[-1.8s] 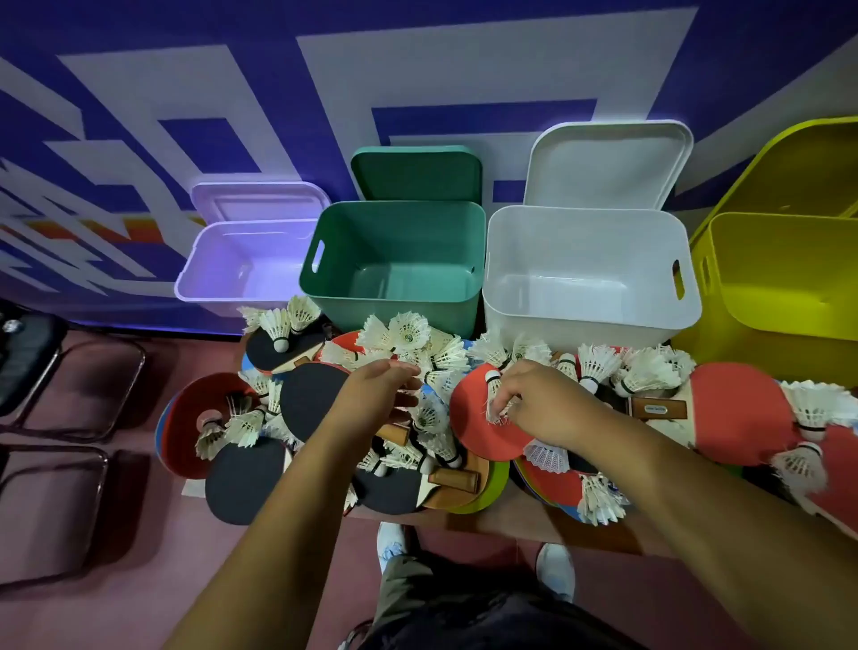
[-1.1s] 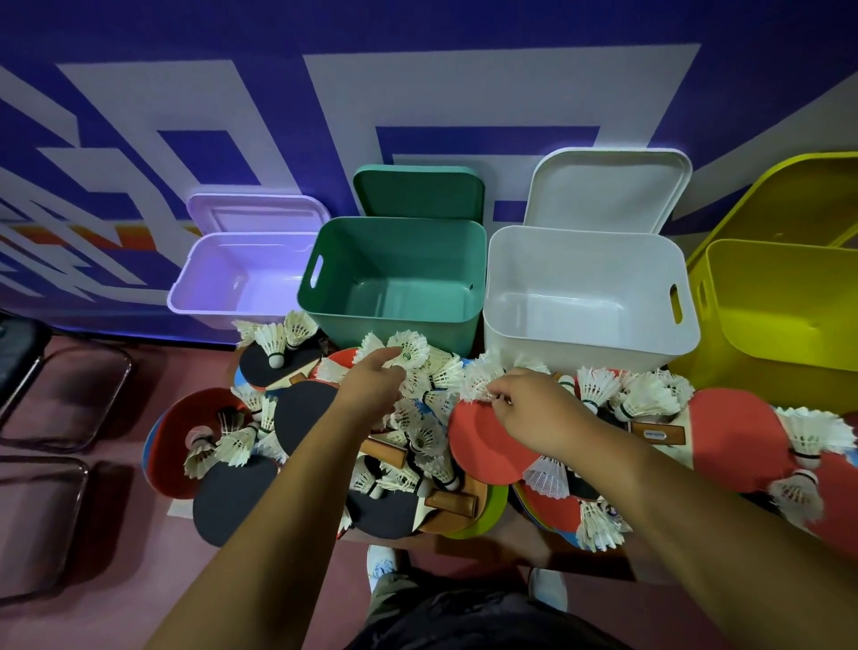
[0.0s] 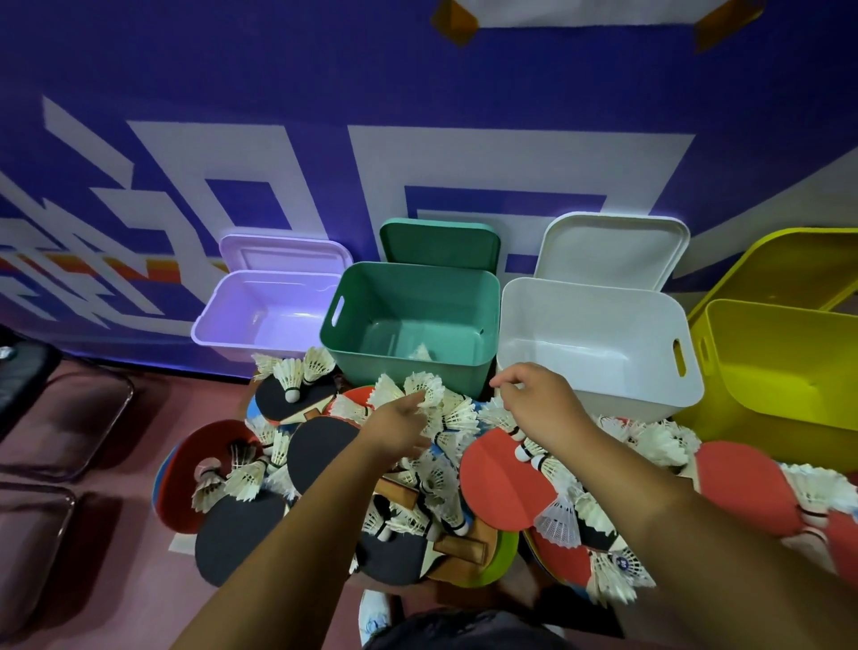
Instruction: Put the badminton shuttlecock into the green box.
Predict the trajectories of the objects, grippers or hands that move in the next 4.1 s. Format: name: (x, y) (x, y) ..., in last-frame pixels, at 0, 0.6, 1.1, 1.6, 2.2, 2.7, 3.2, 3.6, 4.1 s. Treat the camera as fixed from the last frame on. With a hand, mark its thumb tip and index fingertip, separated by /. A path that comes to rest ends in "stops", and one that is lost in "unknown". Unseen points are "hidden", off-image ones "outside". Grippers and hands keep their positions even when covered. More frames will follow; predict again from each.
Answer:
white feather shuttlecock: (386, 393) (403, 339) (382, 329) stops
white feather shuttlecock: hidden hidden (392, 392) (394, 393) (402, 406) (401, 344) stops
white feather shuttlecock: hidden hidden (440, 400) (423, 414) (425, 399) (418, 328) hidden hidden hidden
left hand: (419, 414)/(423, 391) (392, 354)/(393, 362) (371, 398)/(375, 391) (381, 425)/(391, 414) (368, 391)/(369, 381) (336, 317)/(345, 311) (303, 372)/(309, 370) (229, 423)/(236, 423) (202, 506)/(210, 500)
right hand: (508, 383)/(490, 384) (512, 399)/(495, 404) (465, 411)/(451, 408) (437, 413)/(424, 398) (442, 391)/(436, 391) (441, 329)/(441, 324) (429, 354)/(422, 348) (352, 385)/(341, 387) (296, 438)/(284, 443)

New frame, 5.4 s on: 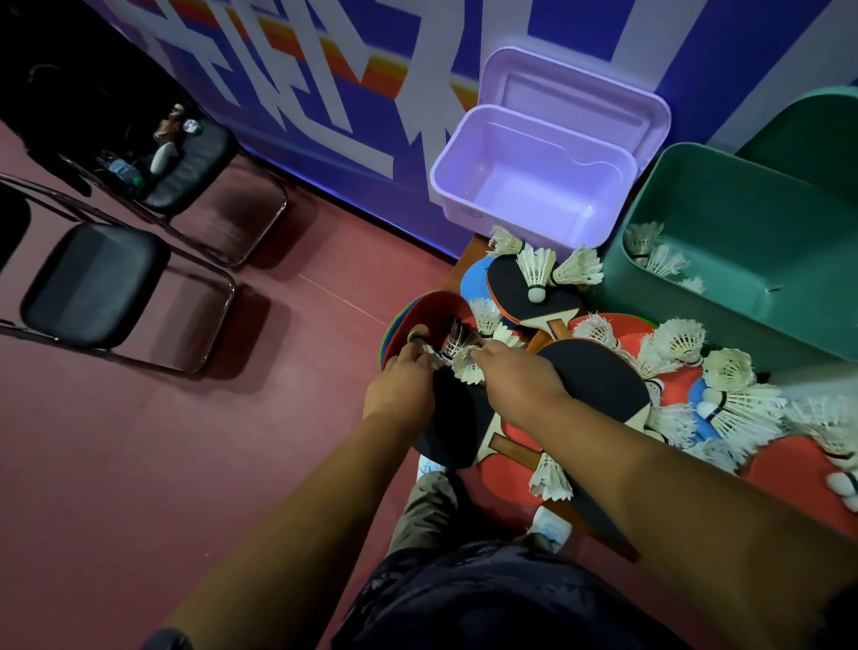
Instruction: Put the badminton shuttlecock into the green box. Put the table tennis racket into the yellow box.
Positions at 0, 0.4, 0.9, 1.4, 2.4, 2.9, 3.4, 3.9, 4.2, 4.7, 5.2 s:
white feather shuttlecock: (426, 351) (427, 357) (433, 346) (462, 323) (626, 261) (626, 261) (626, 261) (626, 261) hidden hidden hidden
white feather shuttlecock: (466, 365) (478, 353) (482, 355) (509, 332) (775, 319) hidden hidden hidden hidden hidden hidden
black table tennis racket: (597, 383) (597, 383) (597, 383) (597, 383) (597, 383) (597, 383) (587, 396) (625, 357) (646, 333) (587, 382) (582, 375)
left hand: (421, 382)/(428, 358) (409, 384)/(420, 352) (419, 392)/(424, 349) (467, 348)/(457, 348) (654, 262)/(666, 260) (514, 314)/(529, 318) (465, 377)/(475, 379) (468, 370)/(478, 377) (434, 401)/(435, 408) (434, 430)/(421, 445) (425, 430)/(419, 438)
right hand: (498, 379)/(478, 355) (494, 370)/(496, 363) (497, 374)/(494, 363) (522, 336)/(527, 341) (796, 327)/(784, 316) (625, 330)/(619, 319) (604, 357)/(602, 340) (664, 315)/(655, 303) (691, 296)/(677, 300) (629, 337)/(608, 331) (623, 342)/(611, 338)

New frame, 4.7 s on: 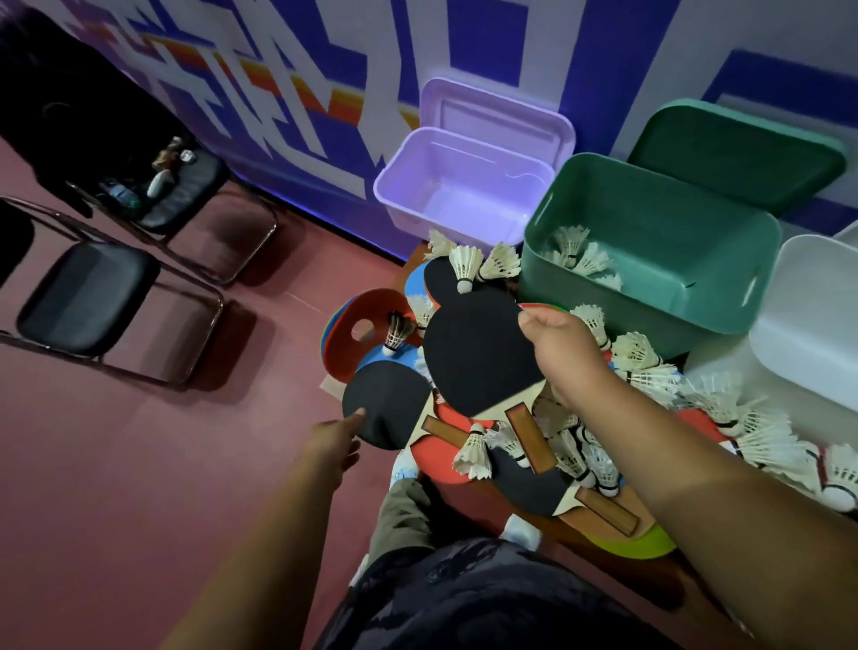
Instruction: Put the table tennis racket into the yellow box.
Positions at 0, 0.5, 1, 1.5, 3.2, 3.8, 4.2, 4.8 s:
black table tennis racket: (483, 352) (482, 349) (478, 349) (504, 332) outside outside outside outside
black table tennis racket: (387, 405) (387, 400) (379, 395) (390, 357) (782, 377) outside outside outside
left hand: (366, 411)/(357, 427) (357, 410)/(355, 420) (351, 407)/(356, 406) (354, 353)/(369, 351) (828, 348)/(806, 351) outside outside outside
right hand: (518, 312)/(510, 312) (519, 319)/(513, 318) (514, 326)/(511, 322) (545, 313)/(540, 306) outside outside outside outside

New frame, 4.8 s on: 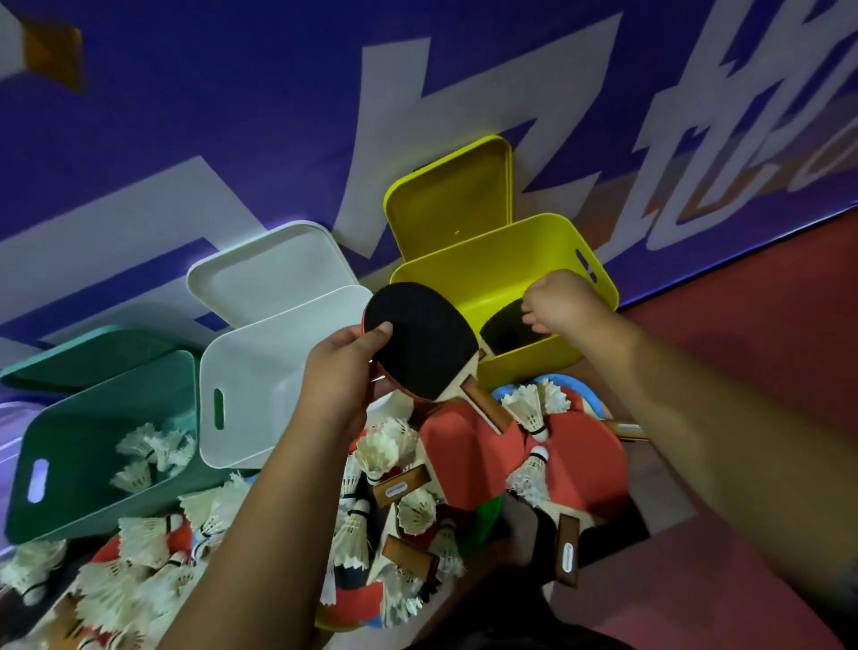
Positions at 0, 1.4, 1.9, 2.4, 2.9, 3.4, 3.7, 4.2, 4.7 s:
black table tennis racket: (421, 340) (493, 333) (471, 340) stops
red table tennis racket: (469, 453) (469, 453) (469, 453) (469, 453) (463, 443) (420, 429) (436, 322) (493, 319) (488, 338)
left hand: (388, 332)/(390, 338) (419, 406)/(426, 395) (395, 461)/(403, 447) (336, 489)/(347, 479) (290, 509)/(299, 508) (311, 489)/(321, 491) (328, 446)/(341, 449) (361, 399)/(373, 405) (424, 415)/(433, 422)
right hand: (528, 300)/(526, 307) (534, 290)/(532, 277) (468, 384)/(459, 388) (406, 506)/(394, 483) (397, 496)/(373, 473) (355, 482)/(330, 449) (384, 378)/(357, 345) (467, 326)/(452, 312) (479, 314)/(471, 317)

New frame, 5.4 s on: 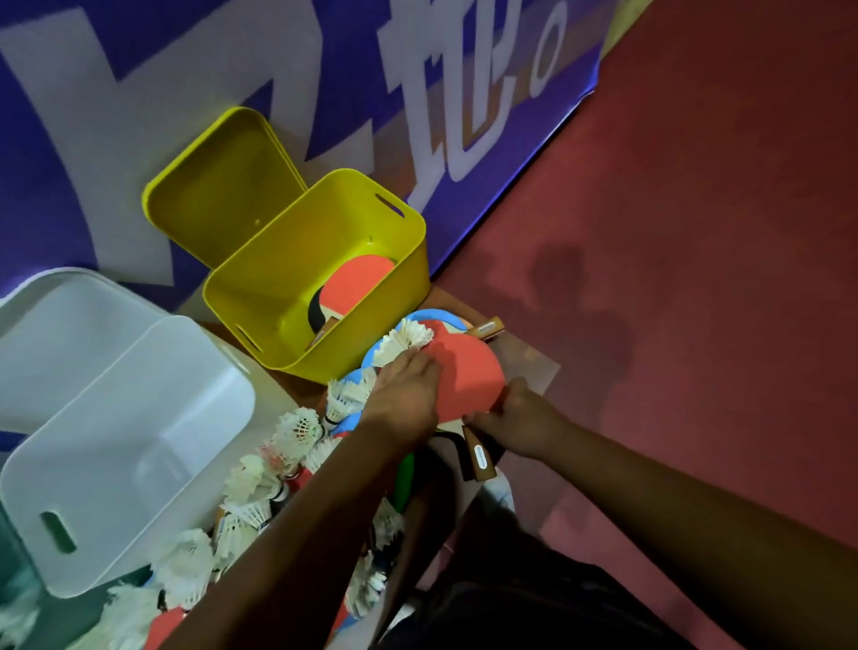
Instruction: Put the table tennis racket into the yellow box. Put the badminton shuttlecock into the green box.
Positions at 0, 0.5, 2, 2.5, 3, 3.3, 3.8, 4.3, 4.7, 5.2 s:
red table tennis racket: (463, 377) (457, 375) (323, 288) (331, 279) stops
white feather shuttlecock: hidden hidden hidden hidden (295, 429) (256, 484) (228, 495) (66, 620) outside outside
white feather shuttlecock: hidden hidden hidden hidden (323, 402) (289, 438) (298, 431) (183, 491) (73, 578) outside
left hand: (428, 406)/(437, 366) (412, 403)/(418, 363) (290, 387)/(289, 367) (323, 400)/(334, 394) (282, 452)/(285, 425) (271, 510)/(243, 480) (238, 510)/(239, 514) (71, 639)/(78, 631) outside outside
right hand: (467, 418)/(487, 404) (455, 430)/(458, 420) (326, 255)/(330, 257) (361, 234)/(351, 243) (349, 367)/(335, 377) (317, 429)/(296, 425) (317, 418)/(309, 423) (189, 479)/(176, 493) (40, 605)/(17, 626) outside

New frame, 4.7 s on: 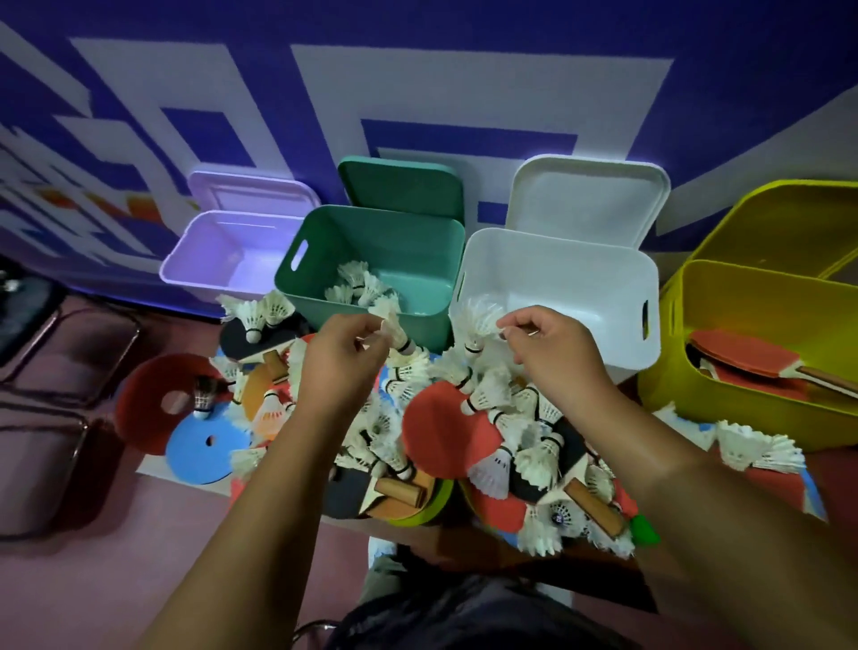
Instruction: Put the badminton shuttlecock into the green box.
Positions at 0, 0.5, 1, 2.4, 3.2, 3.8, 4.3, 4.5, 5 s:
white feather shuttlecock: (390, 322) (306, 272) (315, 287) hidden hidden hidden hidden hidden hidden
white feather shuttlecock: (476, 323) (415, 274) (415, 309) (415, 309) hidden hidden hidden hidden hidden
red table tennis racket: (449, 429) (449, 429) (449, 429) (452, 413) (452, 353) (626, 334) (817, 347) (822, 339) (765, 356)
left hand: (387, 332)/(389, 333) (293, 275)/(296, 282) (286, 305)/(294, 309) (429, 416)/(429, 428) (412, 331)/(416, 347) (587, 286)/(598, 308) (702, 351)/(689, 333) (660, 346)/(667, 346) (611, 338)/(624, 339)
right hand: (510, 329)/(499, 326) (407, 271)/(397, 269) (406, 315)/(388, 308) (499, 450)/(488, 467) (541, 350)/(539, 339) (746, 378)/(730, 383) outside outside (855, 377)/(854, 395)

